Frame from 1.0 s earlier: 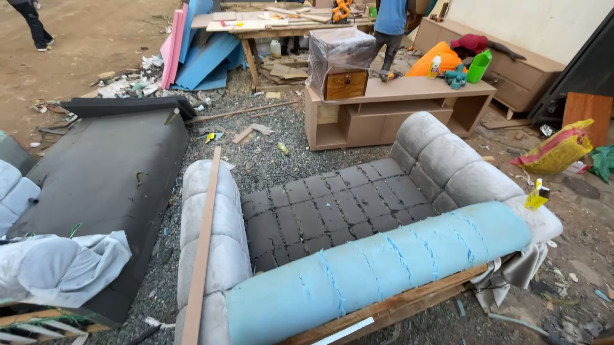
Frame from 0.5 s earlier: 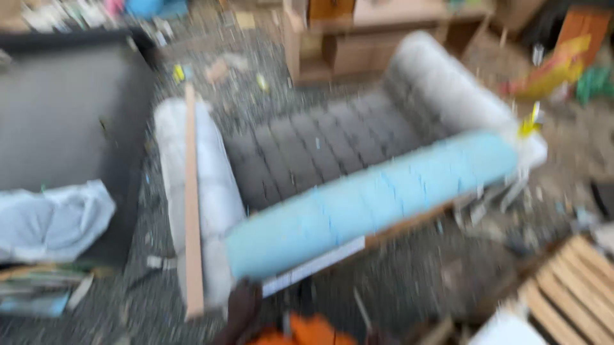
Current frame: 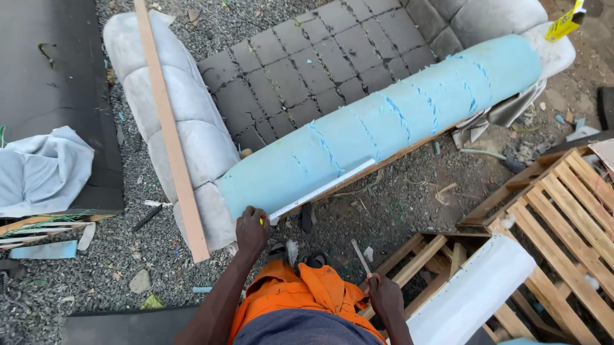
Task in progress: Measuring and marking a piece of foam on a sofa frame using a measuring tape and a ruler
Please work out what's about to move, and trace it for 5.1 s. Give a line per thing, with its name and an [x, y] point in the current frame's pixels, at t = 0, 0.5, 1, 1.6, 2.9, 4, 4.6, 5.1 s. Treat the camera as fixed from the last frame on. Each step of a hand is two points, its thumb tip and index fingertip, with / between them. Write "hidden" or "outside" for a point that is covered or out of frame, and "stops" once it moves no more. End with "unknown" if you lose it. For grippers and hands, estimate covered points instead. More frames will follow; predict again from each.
yellow tape measure with white tape: [315, 195] [318, 192] [322, 196] [321, 194] [327, 188] [300, 161] [300, 158] [291, 139]
thin metal hacksaw blade: [362, 260] [355, 263] [347, 249] [345, 254] [322, 216] [352, 240] [305, 174] [299, 165]
left hand: [269, 215]/[266, 216] [275, 209]/[272, 209] [275, 217]/[272, 219] [273, 216]/[270, 219] [274, 213]/[272, 216] [251, 181]/[248, 182] [249, 179]/[245, 182] [242, 166]/[239, 169]
right hand: [368, 271]/[364, 284] [364, 276]/[361, 285] [353, 267]/[352, 266] [352, 274]/[352, 270] [327, 236]/[327, 221] [355, 256]/[356, 247] [315, 192]/[310, 176] [309, 183]/[303, 167]

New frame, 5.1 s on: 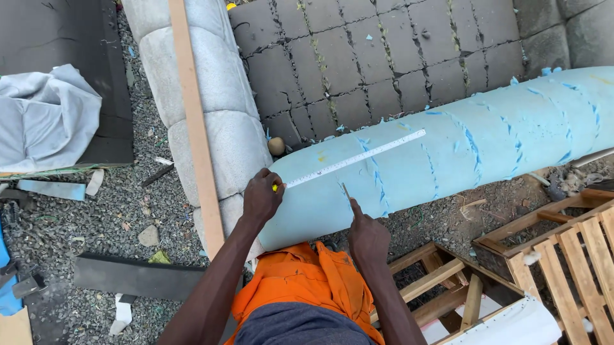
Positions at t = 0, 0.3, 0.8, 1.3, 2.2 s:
yellow tape measure with white tape: [345, 163] [336, 148] [334, 141] stops
thin metal hacksaw blade: [348, 196] [345, 194] [360, 206] [355, 180] [335, 145]
left hand: [282, 185]/[279, 188] [277, 167]/[273, 168] [282, 154]/[278, 158] [282, 160]/[283, 160] [283, 162]/[286, 163]
right hand: [357, 221]/[353, 199] [352, 224]/[352, 200] [365, 228]/[366, 210] [359, 201]/[363, 185] [345, 150]/[340, 145]

